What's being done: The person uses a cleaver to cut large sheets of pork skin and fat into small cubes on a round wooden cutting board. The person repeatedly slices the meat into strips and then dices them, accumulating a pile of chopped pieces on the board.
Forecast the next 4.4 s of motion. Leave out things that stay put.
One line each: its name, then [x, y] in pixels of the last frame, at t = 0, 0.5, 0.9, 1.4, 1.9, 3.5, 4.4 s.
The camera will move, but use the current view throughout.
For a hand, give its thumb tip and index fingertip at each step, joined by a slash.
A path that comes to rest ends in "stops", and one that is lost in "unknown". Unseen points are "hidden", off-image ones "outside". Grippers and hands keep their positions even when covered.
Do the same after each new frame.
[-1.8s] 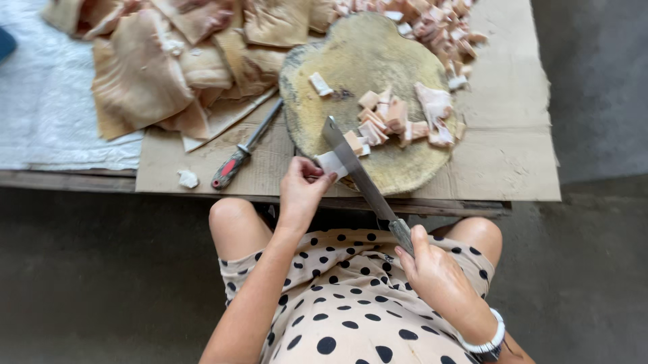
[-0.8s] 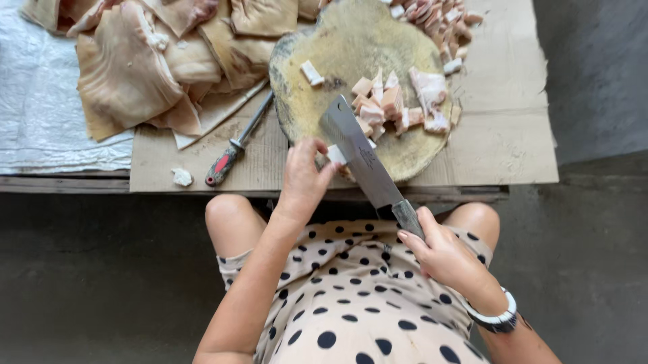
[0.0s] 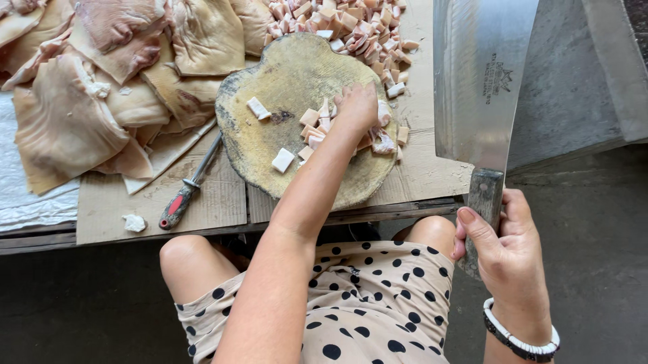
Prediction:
steel cleaver: [481, 96] [398, 132] [303, 188] [345, 130] [334, 151] [341, 150] hidden
ragged pink strip of pork skin: [382, 126] [312, 85] [199, 143] [259, 205] [254, 208] [265, 197] [253, 202]
left hand: [384, 122]/[371, 91] [323, 110]/[309, 88] [227, 141]/[220, 124] [267, 205]/[259, 197] [266, 206]/[259, 196] [256, 190]/[255, 165] [264, 188]/[262, 179]
right hand: [465, 211]/[473, 202] [416, 241]/[420, 236] [348, 259]/[352, 253] [373, 255]/[385, 247] [371, 260]/[384, 255] [376, 256]/[386, 250] unknown

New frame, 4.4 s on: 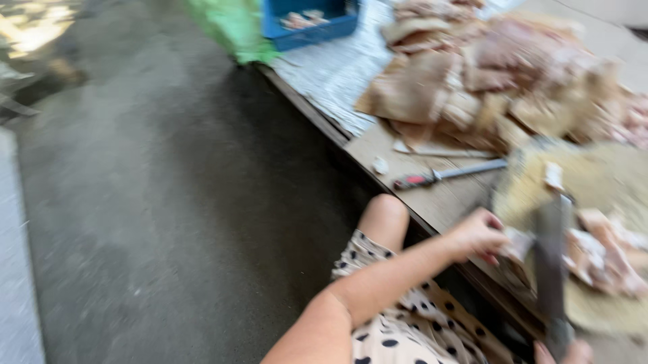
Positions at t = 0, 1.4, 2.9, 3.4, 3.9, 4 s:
steel cleaver: hidden [621, 289] [583, 309] [599, 305] [577, 312] [594, 317]
ragged pink strip of pork skin: [518, 245] [550, 254] [551, 259] [547, 266] stops
left hand: [511, 240]/[506, 231] [531, 239]/[536, 231] [545, 262]/[541, 245] [536, 274]/[529, 260] [529, 266]/[527, 254] [532, 264]/[528, 253]

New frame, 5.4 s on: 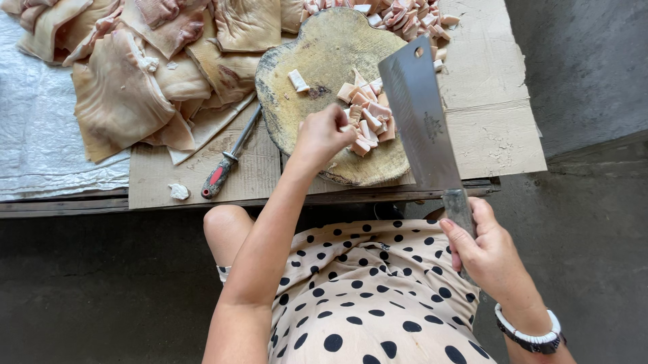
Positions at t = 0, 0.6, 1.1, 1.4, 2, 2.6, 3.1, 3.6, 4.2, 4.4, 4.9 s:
steel cleaver: [423, 123] [362, 156] [371, 134] [369, 104] [350, 157] [456, 85] [477, 13] outside [468, 21] [422, 40] [331, 57]
small pink chunk of pork skin: [349, 117] [313, 155] [329, 148] [318, 153] [314, 151] hidden hidden hidden hidden hidden hidden
small heap of pork cubes: [369, 111] [369, 111] [369, 111] [369, 111] [369, 111] [389, 98] [401, 11] outside hidden hidden hidden
large tan pork skin sheet: [118, 96] [118, 96] [118, 96] [118, 96] [118, 96] [118, 96] [118, 96] [118, 96] [118, 96] [118, 96] [101, 88]
left hand: [349, 133]/[344, 124] [307, 167]/[307, 167] [323, 147]/[318, 149] [310, 160]/[304, 163] [317, 161]/[309, 156] [409, 150]/[401, 108] [403, 39]/[419, 7] [340, 82]/[331, 56] outside [295, 0]/outside [143, 77]/[102, 47]
right hand: [444, 222]/[446, 216] [396, 227]/[404, 225] [405, 223]/[411, 222] [403, 222]/[411, 209] [398, 227]/[399, 221] [462, 170]/[458, 174] [468, 83]/[465, 91] [457, 46]/[445, 59] [443, 101]/[449, 103] [421, 122]/[428, 120] [359, 139]/[364, 132]

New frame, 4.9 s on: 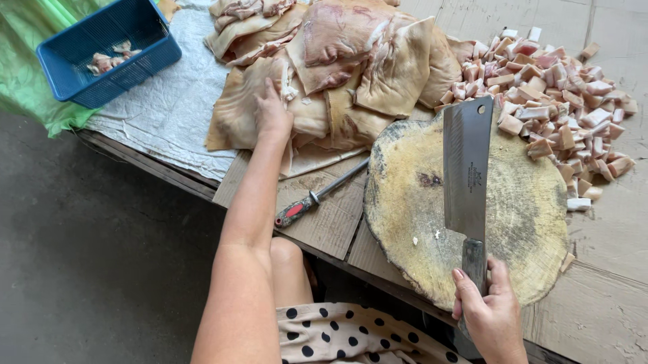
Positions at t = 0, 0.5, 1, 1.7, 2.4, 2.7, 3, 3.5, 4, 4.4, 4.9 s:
steel cleaver: [467, 174] [455, 179] [431, 86] [468, 81] [436, 35] [485, 49] [512, 131] [500, 233] [558, 283] [521, 236] [460, 229]
large tan pork skin sheet: [248, 106] [250, 114] [241, 118] [241, 118] [241, 118] hidden hidden hidden hidden hidden hidden
reddish pork skin sheet: [334, 45] [334, 45] [341, 39] [342, 33] [276, 118] [280, 128] stops
pork skin sheet with white and pink underside: [354, 119] [354, 119] [354, 119] [354, 119] [354, 119] [371, 123] [362, 128] [305, 92] [437, 70] [452, 206] [452, 206]
left hand: [283, 108]/[265, 75] [268, 132]/[271, 113] [332, 93]/[346, 51] [321, 18]/[326, 10] [339, 99]/[323, 83] [378, 86]/[356, 69] [370, 111]/[354, 97] [287, 39]/[288, 40] [404, 133]/[405, 134] [338, 227]/[339, 215] [312, 206]/[306, 189]
right hand: [457, 272]/[465, 264] [449, 275]/[458, 266] [422, 205]/[434, 194] [447, 194]/[455, 189] [418, 150]/[430, 145] [451, 171]/[464, 166] [487, 247]/[496, 239] [492, 332]/[497, 325] outside [492, 349]/[500, 333] [451, 342]/[471, 310]

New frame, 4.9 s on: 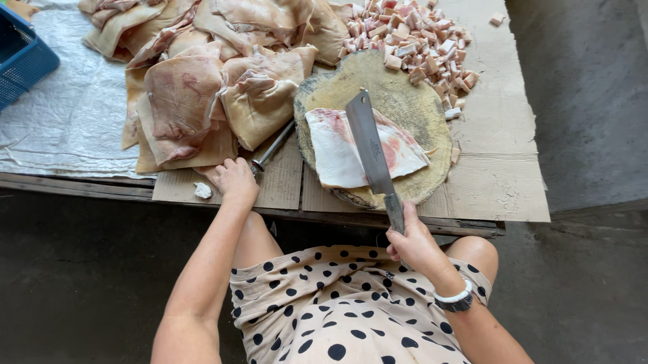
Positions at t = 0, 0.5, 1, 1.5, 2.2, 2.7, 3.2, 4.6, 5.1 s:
steel cleaver: [371, 147] [390, 145] [305, 264] [333, 277] [326, 262] [333, 289] [376, 236] [451, 191] [350, 234]
honing steel with red and black handle: [261, 162] [267, 212] [330, 195] [361, 189] [351, 192] [386, 228] [379, 210] [351, 251] [365, 204]
left hand: [250, 181]/[238, 166] [272, 252]/[267, 249] [346, 272]/[341, 280] [342, 288]/[337, 287] [346, 280]/[332, 294] [355, 285]/[346, 285] [344, 286]/[335, 280] [341, 277]/[335, 269] [341, 270]/[336, 263]
right hand: [389, 230]/[396, 205] [404, 223]/[409, 212] [397, 248]/[402, 248] [426, 252]/[423, 249] [414, 271]/[416, 264] [420, 273]/[422, 268] [431, 256]/[430, 251] [470, 304]/[477, 293] [429, 258]/[429, 254]

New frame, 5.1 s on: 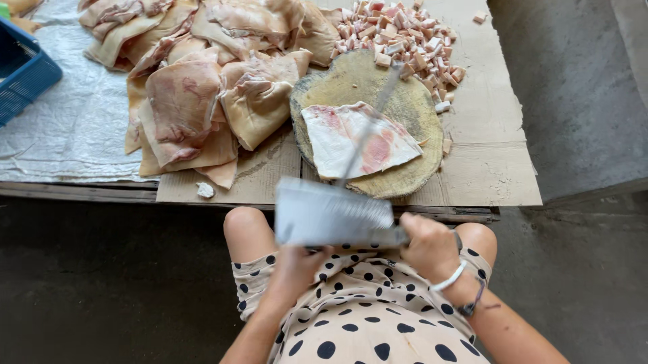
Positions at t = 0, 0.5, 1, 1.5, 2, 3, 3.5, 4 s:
steel cleaver: [334, 215] [397, 144] [430, 164] [427, 155] [399, 161] [374, 155] [381, 155] [373, 162]
honing steel with red and black handle: [343, 180] [204, 97] [216, 76] [236, 76] stops
pork skin sheet with white and pink underside: [357, 140] [357, 140] [357, 140] [350, 149] [320, 161] [310, 164] stops
left hand: [326, 248]/[322, 242] [224, 128]/[201, 130] [232, 102]/[218, 95] [330, 140]/[302, 131] [300, 142]/[295, 134] [283, 151]/[281, 144] [282, 155]/[280, 145] [292, 150]/[284, 133]
right hand: [409, 233]/[409, 229] [411, 196]/[409, 197] [443, 218]/[432, 229] [435, 225]/[434, 228] [418, 232]/[421, 229] [399, 224]/[410, 228] [408, 225]/[420, 230] [400, 228]/[415, 225]

